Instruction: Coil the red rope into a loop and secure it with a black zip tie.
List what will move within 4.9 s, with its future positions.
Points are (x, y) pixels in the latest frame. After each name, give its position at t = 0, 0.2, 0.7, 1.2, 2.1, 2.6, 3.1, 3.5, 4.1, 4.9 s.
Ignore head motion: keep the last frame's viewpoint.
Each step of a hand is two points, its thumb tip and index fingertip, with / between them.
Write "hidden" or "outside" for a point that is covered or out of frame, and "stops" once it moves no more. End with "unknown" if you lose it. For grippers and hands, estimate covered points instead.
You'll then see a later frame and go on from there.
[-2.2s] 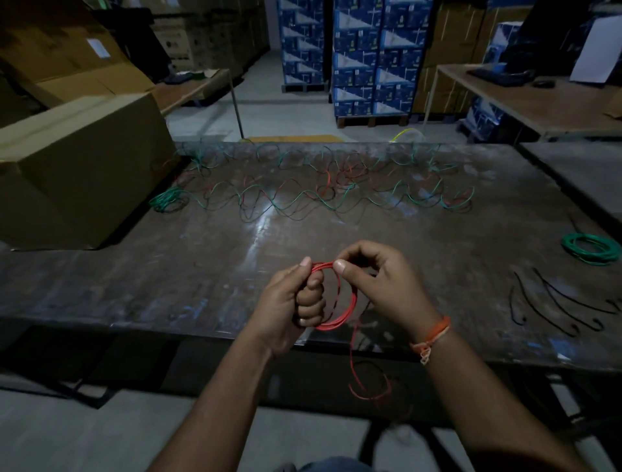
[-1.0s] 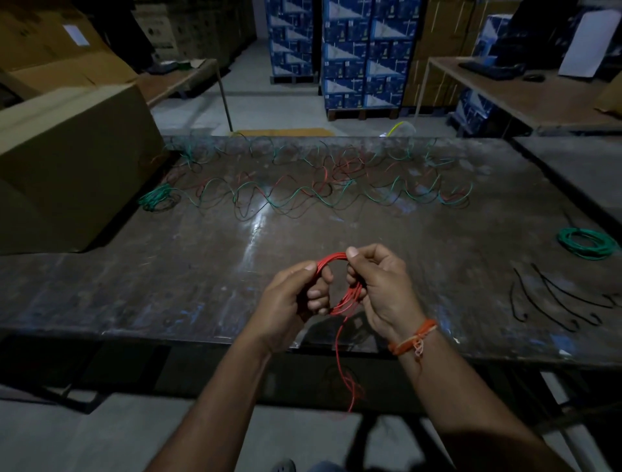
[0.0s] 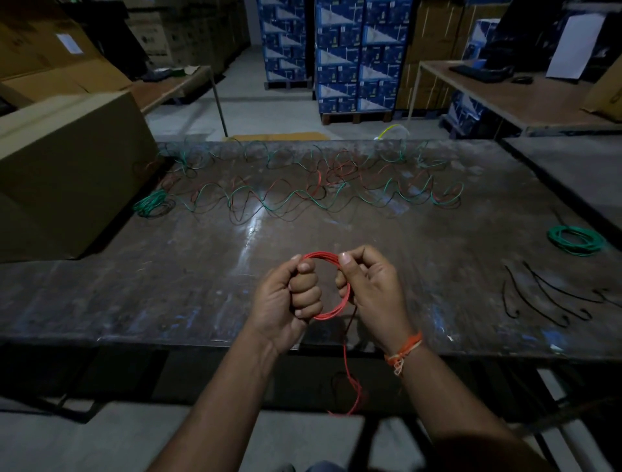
red rope: (323, 286) (290, 267) (279, 279) (306, 305) (267, 330) (328, 336) (298, 304) (292, 292) (300, 290) (294, 289)
left hand: (301, 257)/(303, 270) (267, 248)/(263, 257) (254, 256)/(267, 267) (286, 273)/(300, 295) (236, 308)/(242, 330) (331, 310)/(330, 342) (303, 285)/(300, 299) (293, 275)/(295, 286) (290, 265)/(296, 274) (269, 250)/(284, 273)
right hand: (342, 256)/(340, 269) (343, 293)/(342, 288) (319, 324)/(314, 327) (306, 270)/(302, 256) (344, 369)/(346, 374) (356, 317)/(350, 313) (364, 275)/(352, 271) (376, 246)/(375, 249) (313, 320)/(305, 292) (425, 375)/(372, 359)

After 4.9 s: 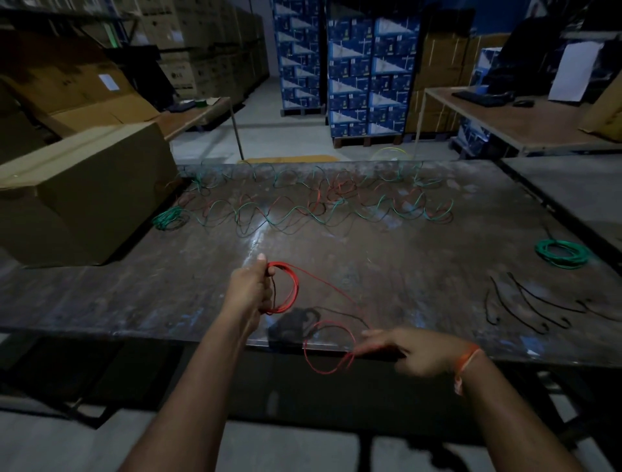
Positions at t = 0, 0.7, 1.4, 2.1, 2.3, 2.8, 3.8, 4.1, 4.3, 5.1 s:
red rope: (281, 288) (311, 291) (283, 252) (243, 229) (235, 230) (237, 223) (262, 266) (254, 249) (260, 247) (266, 258)
left hand: (261, 254)/(272, 273) (289, 253)/(296, 278) (277, 228)/(275, 245) (228, 216)/(225, 219) (219, 214)/(219, 219) (221, 202)/(224, 212) (233, 251)/(247, 259) (225, 237)/(238, 242) (231, 230)/(246, 238) (242, 237)/(254, 246)
right hand: (396, 368)/(350, 354) (322, 278)/(315, 284) (296, 234)/(292, 247) (286, 244)/(284, 247) (274, 253)/(277, 250) (290, 245)/(288, 245) (372, 321)/(344, 320) (375, 368)/(356, 379) (359, 350)/(351, 365) (328, 301)/(319, 297)

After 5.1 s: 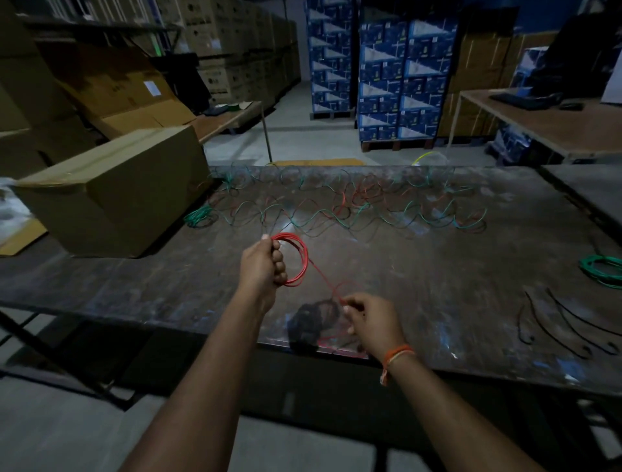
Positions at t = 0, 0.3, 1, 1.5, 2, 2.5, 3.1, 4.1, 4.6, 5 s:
red rope: (290, 260) (279, 260) (317, 280) (305, 256) (256, 258) (301, 276) (251, 261) (293, 304) (262, 285) (240, 293)
left hand: (267, 238)/(278, 247) (254, 240)/(267, 249) (305, 256)/(303, 273) (287, 246)/(296, 259) (233, 245)/(244, 254) (286, 254)/(296, 266) (233, 253)/(238, 255) (288, 277)/(290, 287) (241, 264)/(244, 271) (230, 270)/(241, 283)
right hand: (349, 306)/(340, 301) (333, 350)/(322, 341) (313, 318)/(319, 305) (333, 313)/(328, 309) (367, 294)/(367, 266) (343, 273)/(339, 274) (348, 274)/(350, 282) (312, 306)/(306, 274) (318, 342)/(313, 343) (252, 344)/(259, 347)

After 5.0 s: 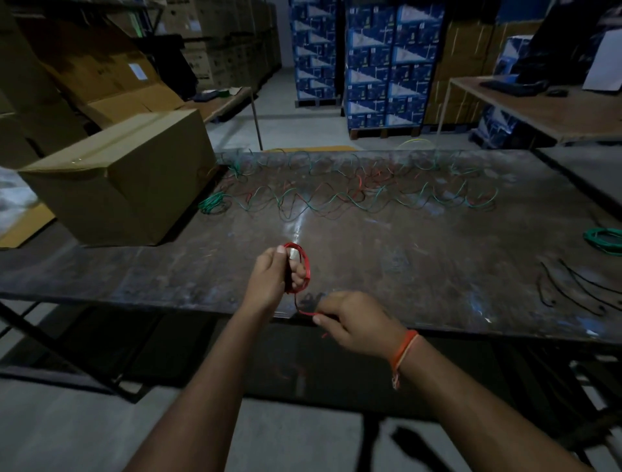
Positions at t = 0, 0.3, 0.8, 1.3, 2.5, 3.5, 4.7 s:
red rope: (296, 269) (296, 284) (298, 298) (325, 277) (386, 218) (370, 215) (352, 210)
left hand: (283, 247)/(294, 259) (287, 258)/(295, 276) (282, 268)/(287, 285) (317, 253)/(319, 266) (374, 198)/(386, 205) (358, 198)/(362, 205) (338, 198)/(348, 208)
right hand: (315, 315)/(320, 318) (312, 279)/(314, 276) (302, 267)/(309, 270) (336, 249)/(341, 255) (396, 205)/(387, 198) (382, 203)/(374, 199) (364, 211)/(365, 216)

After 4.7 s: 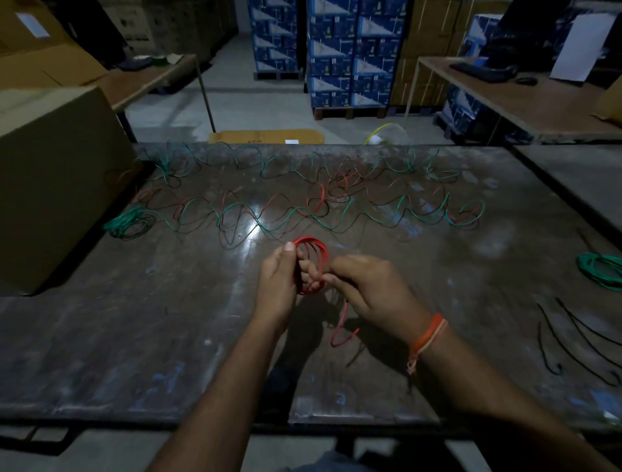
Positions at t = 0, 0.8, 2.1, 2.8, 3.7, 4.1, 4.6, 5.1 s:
red rope: (309, 266) (329, 281) (304, 261) (313, 275) (322, 268) (327, 271) (324, 281) (317, 290)
left hand: (290, 242)/(303, 257) (310, 249)/(314, 270) (278, 241)/(287, 251) (292, 253)/(303, 267) (317, 266)/(317, 285) (327, 275)/(322, 289) (318, 270)/(315, 293) (296, 257)/(302, 274)
right hand: (325, 275)/(327, 278) (339, 247)/(342, 269) (347, 324)/(339, 325) (319, 321)/(317, 317) (348, 264)/(345, 266) (348, 270)/(351, 276) (346, 256)/(342, 253) (328, 270)/(316, 257)

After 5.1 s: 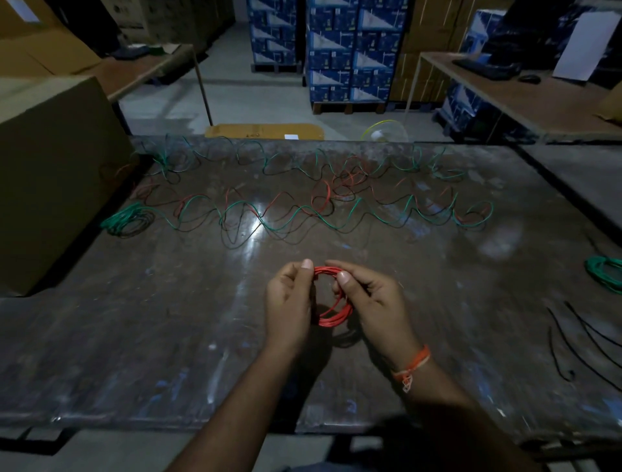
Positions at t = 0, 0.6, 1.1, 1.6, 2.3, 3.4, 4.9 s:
red rope: (329, 296) (318, 288) (316, 288) (417, 306) (506, 329) (493, 321) (501, 331)
black zip tie: (552, 355) (552, 355) (552, 355) (552, 355) (571, 329) (510, 313) (522, 308)
left hand: (307, 262)/(314, 280) (302, 257)/(303, 275) (305, 259)/(307, 260) (413, 275)/(411, 284) (504, 301)/(502, 305) (481, 295)/(483, 305) (488, 297)/(494, 309)
right hand: (341, 275)/(328, 261) (339, 246)/(332, 275) (338, 266)/(331, 260) (440, 289)/(435, 287) (540, 338)/(549, 337) (512, 317)/(509, 318) (516, 314)/(536, 301)

